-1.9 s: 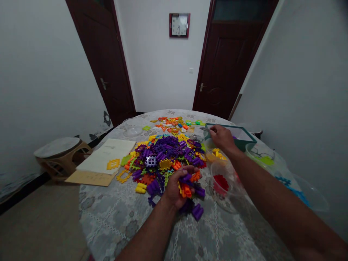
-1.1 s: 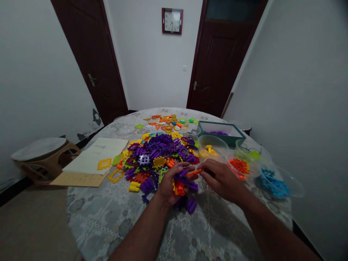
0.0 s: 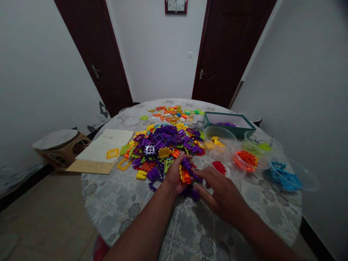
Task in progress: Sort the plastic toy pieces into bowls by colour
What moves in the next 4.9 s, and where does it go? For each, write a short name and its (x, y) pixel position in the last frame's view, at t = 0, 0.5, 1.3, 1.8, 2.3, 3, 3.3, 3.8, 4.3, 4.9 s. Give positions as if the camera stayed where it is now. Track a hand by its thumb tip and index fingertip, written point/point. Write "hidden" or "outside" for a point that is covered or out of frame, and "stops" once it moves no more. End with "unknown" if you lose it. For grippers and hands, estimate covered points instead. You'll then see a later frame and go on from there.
orange tube piece: (187, 177) (189, 173) (252, 150) hidden hidden hidden hidden hidden hidden hidden
purple tube piece: hidden hidden (193, 165) (198, 168) (208, 156) hidden hidden hidden hidden hidden
purple gear piece: hidden hidden hidden hidden (192, 174) (189, 168) (194, 163) (228, 115) hidden hidden
orange frame piece: hidden hidden hidden (188, 178) (187, 178) (186, 176) (188, 176) (185, 174) (186, 173) (233, 145)
left hand: (184, 152)/(190, 157) (181, 152)/(187, 159) (190, 159)/(194, 159) (194, 161)/(199, 161) (193, 159)/(200, 162) (187, 156)/(194, 156) stops
right hand: (199, 186)/(194, 175) (193, 178)/(189, 172) (257, 154)/(257, 151) (221, 163)/(216, 157) (209, 154)/(204, 152) (198, 169)/(193, 164) (201, 165)/(195, 157) (233, 119)/(234, 111) (191, 181)/(187, 174) (238, 152)/(239, 142)

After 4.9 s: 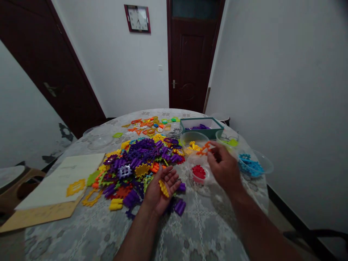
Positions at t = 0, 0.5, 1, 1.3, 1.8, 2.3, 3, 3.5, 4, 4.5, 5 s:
orange frame piece: (204, 149) (217, 154) hidden hidden hidden hidden hidden hidden hidden hidden hidden
yellow oval gear piece: (164, 188) (165, 186) (164, 189) (164, 188) (175, 180) (202, 143) hidden hidden hidden hidden hidden
handful of mostly purple toy pieces: hidden hidden hidden hidden hidden hidden hidden (165, 199) (162, 188) (168, 180) (168, 179)
left hand: (163, 168)/(171, 169) (159, 166)/(170, 170) (166, 172)/(171, 171) (165, 170)/(169, 170) (166, 168)/(173, 170) (161, 168)/(167, 171) (130, 185)/(130, 179) (140, 202)/(131, 192) (157, 193)/(151, 181) (163, 175)/(160, 173) (156, 171)/(160, 171)
right hand: (209, 155)/(208, 146) (224, 150)/(221, 146) (192, 181)/(185, 176) (169, 207)/(162, 196) (182, 187)/(176, 178) (210, 140)/(209, 133) (166, 220)/(167, 184) (168, 207)/(167, 183) (169, 200)/(166, 183) (173, 192)/(168, 177) (173, 186)/(167, 173)

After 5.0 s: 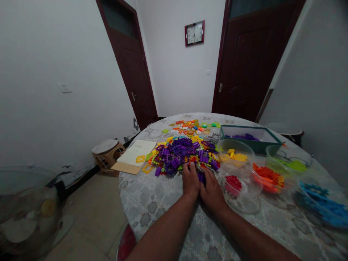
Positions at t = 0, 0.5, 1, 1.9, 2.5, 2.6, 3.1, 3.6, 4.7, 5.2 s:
handful of mostly purple toy pieces: (200, 174) (195, 181) (197, 177) (187, 172) (188, 172) (188, 172) (189, 172) (188, 173) (191, 172) (191, 172)
grey gear piece: hidden hidden hidden (194, 153) (205, 170) (210, 175) (249, 182) (273, 192) (210, 136) hidden
yellow tube piece: hidden hidden (190, 173) (182, 170) (182, 167) (182, 167) (183, 167) (183, 167) (186, 169) (186, 169)
purple tube piece: hidden hidden hidden (191, 176) (191, 175) (192, 176) (202, 185) (213, 196) stops
left hand: (191, 163)/(193, 165) (188, 160)/(192, 165) (183, 160)/(191, 161) (181, 160)/(188, 157) (181, 159)/(188, 159) (182, 159)/(188, 159) (183, 161)/(188, 160) (184, 161)/(188, 160) (185, 160)/(191, 161) (186, 161)/(191, 161)
right hand: (203, 182)/(200, 168) (199, 170)/(194, 172) (207, 162)/(201, 166) (199, 144)/(195, 151) (205, 171)/(203, 163) (210, 180)/(206, 169) (254, 187)/(250, 172) (274, 195)/(278, 185) (220, 139)/(216, 137) (205, 174)/(199, 169)

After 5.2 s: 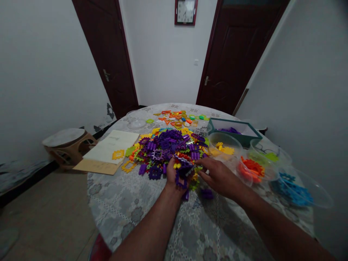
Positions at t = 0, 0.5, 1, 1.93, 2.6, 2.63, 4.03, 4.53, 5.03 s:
handful of mostly purple toy pieces: (183, 170) (183, 168) (183, 166) (182, 167) (181, 163) (181, 163) (189, 168) stops
grey flat piece: (190, 171) (199, 164) hidden hidden hidden hidden hidden hidden hidden
purple flat piece: hidden hidden hidden (184, 164) (198, 166) (199, 166) hidden hidden hidden
yellow tube piece: (177, 166) (177, 166) (178, 166) (177, 165) (177, 163) (177, 163) (185, 167) stops
purple square frame piece: (182, 181) (184, 189) (187, 197) stops
right hand: (200, 172)/(194, 166) (204, 164)/(203, 165) (210, 142)/(208, 142) (195, 176)/(188, 166) (206, 169)/(202, 163) (207, 169)/(202, 163) (202, 170)/(197, 161) (200, 172)/(196, 172) (201, 174)/(198, 173)

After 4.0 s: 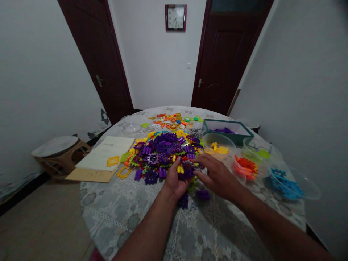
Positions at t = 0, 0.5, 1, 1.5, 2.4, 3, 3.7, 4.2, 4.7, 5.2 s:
purple tube piece: hidden (188, 173) (191, 173) (216, 131) hidden hidden hidden hidden hidden hidden
purple frame piece: hidden hidden hidden (190, 167) (189, 168) (226, 126) hidden hidden hidden hidden
red-orange gear piece: hidden hidden hidden hidden (183, 160) (182, 163) (190, 161) (247, 149) (245, 161) hidden
yellow tube piece: (181, 170) (180, 168) (180, 168) (179, 167) (181, 167) (186, 174) (190, 177) stops
left hand: (180, 159)/(185, 159) (180, 159)/(185, 158) (181, 159)/(185, 158) (179, 158)/(184, 158) (179, 158)/(186, 159) (180, 158)/(184, 161) (186, 160)/(190, 161) (182, 159)/(186, 161) (183, 159)/(187, 161) (185, 160)/(192, 162)
right hand: (197, 172)/(191, 163) (195, 174)/(192, 174) (196, 176)/(193, 175) (217, 136)/(217, 135) (201, 173)/(193, 171) (225, 130)/(226, 125) (196, 159)/(193, 160) (253, 154)/(249, 151) (255, 160)/(249, 157) (202, 175)/(198, 162)

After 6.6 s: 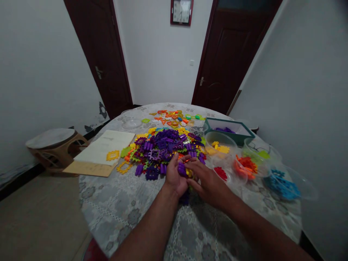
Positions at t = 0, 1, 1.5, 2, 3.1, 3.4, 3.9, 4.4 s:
purple tube piece: (182, 169) (185, 170) (193, 179) (230, 131) hidden hidden hidden hidden
purple square frame piece: (185, 198) (185, 198) (185, 198) (185, 198) (185, 198) (179, 185) (179, 182) (178, 180)
left hand: (179, 154)/(188, 156) (181, 154)/(192, 156) (182, 153)/(193, 155) (175, 153)/(182, 155) (147, 159)/(144, 156) (154, 168)/(149, 164) (162, 165)/(152, 161) (166, 163)/(160, 164)
right hand: (191, 179)/(184, 167) (192, 174)/(184, 163) (196, 183)/(194, 179) (235, 134)/(234, 131) (186, 199)/(192, 175) (182, 188)/(182, 171) (181, 185)/(182, 170) (183, 184)/(183, 172)

